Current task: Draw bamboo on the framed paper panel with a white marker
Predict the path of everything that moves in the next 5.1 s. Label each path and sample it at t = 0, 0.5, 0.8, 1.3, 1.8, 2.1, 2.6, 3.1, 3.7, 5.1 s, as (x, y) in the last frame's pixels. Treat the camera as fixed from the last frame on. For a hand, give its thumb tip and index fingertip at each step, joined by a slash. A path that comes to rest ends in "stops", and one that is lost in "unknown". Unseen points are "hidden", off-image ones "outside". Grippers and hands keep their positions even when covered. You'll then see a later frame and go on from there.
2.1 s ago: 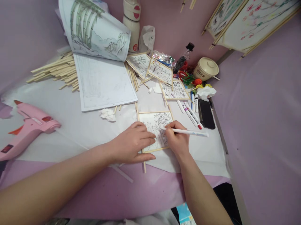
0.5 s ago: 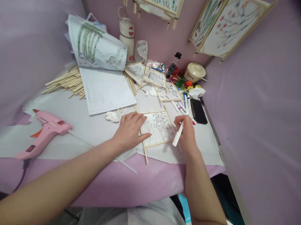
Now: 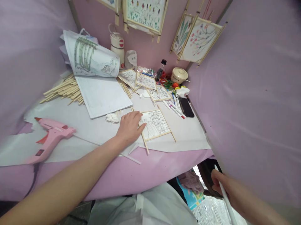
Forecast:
white marker: (194, 151) (224, 186) (210, 171) (171, 134) (179, 130) (175, 125) (173, 127) (172, 126) (172, 126) hidden
wood-framed paper panel with bamboo drawing: (154, 124) (154, 124) (154, 124) (155, 124) (157, 112) (153, 105) (155, 103) (154, 102) (155, 103) (160, 103)
left hand: (145, 123)/(144, 116) (136, 118)/(140, 114) (137, 118)/(141, 114) (139, 120)/(142, 114) (141, 117)/(137, 105) (143, 116)/(141, 109) (142, 116)/(141, 107) (141, 116)/(140, 106) (140, 117)/(140, 108) (143, 123)/(144, 108)

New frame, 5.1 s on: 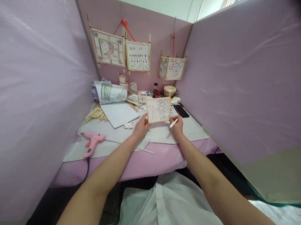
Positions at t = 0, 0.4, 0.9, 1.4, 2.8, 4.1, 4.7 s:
white marker: hidden (174, 123) (173, 123) (173, 129) (179, 121) stops
wood-framed paper panel with bamboo drawing: (159, 109) (159, 110) (159, 110) (157, 120) (156, 125) stops
left hand: (150, 125)/(149, 114) (150, 125)/(149, 114) (150, 124)/(148, 114) (149, 122)/(147, 124) (162, 143)/(162, 132) stops

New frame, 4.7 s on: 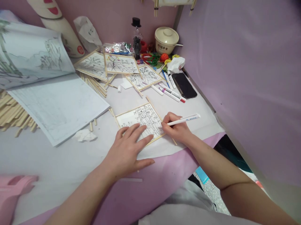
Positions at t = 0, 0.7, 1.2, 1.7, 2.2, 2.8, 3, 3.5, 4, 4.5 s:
right hand: (163, 124)/(168, 127) (163, 124)/(168, 127) (163, 123)/(168, 126) (164, 123)/(169, 126) (165, 122)/(169, 126) (165, 123)/(169, 127) (165, 122)/(170, 126) (167, 117)/(169, 116) (167, 121)/(167, 123) (166, 125)/(166, 126)

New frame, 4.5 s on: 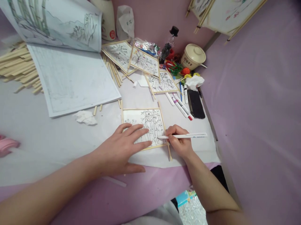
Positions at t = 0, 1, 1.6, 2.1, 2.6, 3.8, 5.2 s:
white marker: (182, 136) (185, 135) (187, 133) (190, 130) (177, 132) (187, 135) (188, 135)
wood-framed paper panel with bamboo drawing: (143, 129) (143, 129) (143, 129) (143, 129) (146, 131) (150, 130) (157, 125)
left hand: (143, 167)/(152, 144) (142, 166)/(152, 144) (143, 167)/(151, 144) (144, 169)/(152, 143) (132, 128)/(131, 120) (127, 125)/(129, 107) (132, 128)/(131, 117)
right hand: (169, 136)/(169, 138) (171, 134)/(171, 137) (175, 132)/(174, 135) (179, 123)/(177, 120) (172, 124)/(169, 122) (175, 128)/(179, 124) (178, 126)/(181, 127)

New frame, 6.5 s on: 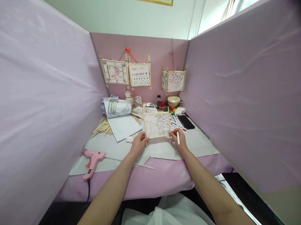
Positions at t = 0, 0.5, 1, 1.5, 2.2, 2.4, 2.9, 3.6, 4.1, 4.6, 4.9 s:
white marker: (178, 137) (181, 139) (181, 136) (167, 134) stops
wood-framed paper panel with bamboo drawing: (157, 125) (159, 128) (164, 139) stops
left hand: (148, 138)/(148, 136) (152, 141)/(150, 134) (156, 147)/(154, 138) (159, 151)/(155, 139) stops
right hand: (170, 132)/(174, 133) (173, 135)/(177, 135) (173, 132)/(169, 132) (161, 140)/(161, 140) stops

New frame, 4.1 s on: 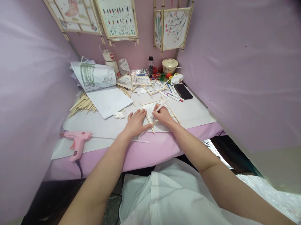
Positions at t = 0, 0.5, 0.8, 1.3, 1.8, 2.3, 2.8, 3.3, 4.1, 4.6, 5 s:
white marker: (161, 106) (161, 106) (160, 107) (163, 106) (160, 106) (161, 106) (161, 106) (161, 106) (162, 105) (162, 106) (173, 101)
right hand: (154, 112)/(155, 113) (154, 112)/(156, 113) (154, 112)/(156, 113) (156, 111)/(156, 111) (154, 112)/(154, 113) (154, 111)/(155, 112) (154, 111)/(155, 113) (155, 111)/(156, 113) (155, 110)/(156, 112) (156, 110)/(157, 112) (163, 106)/(164, 107)

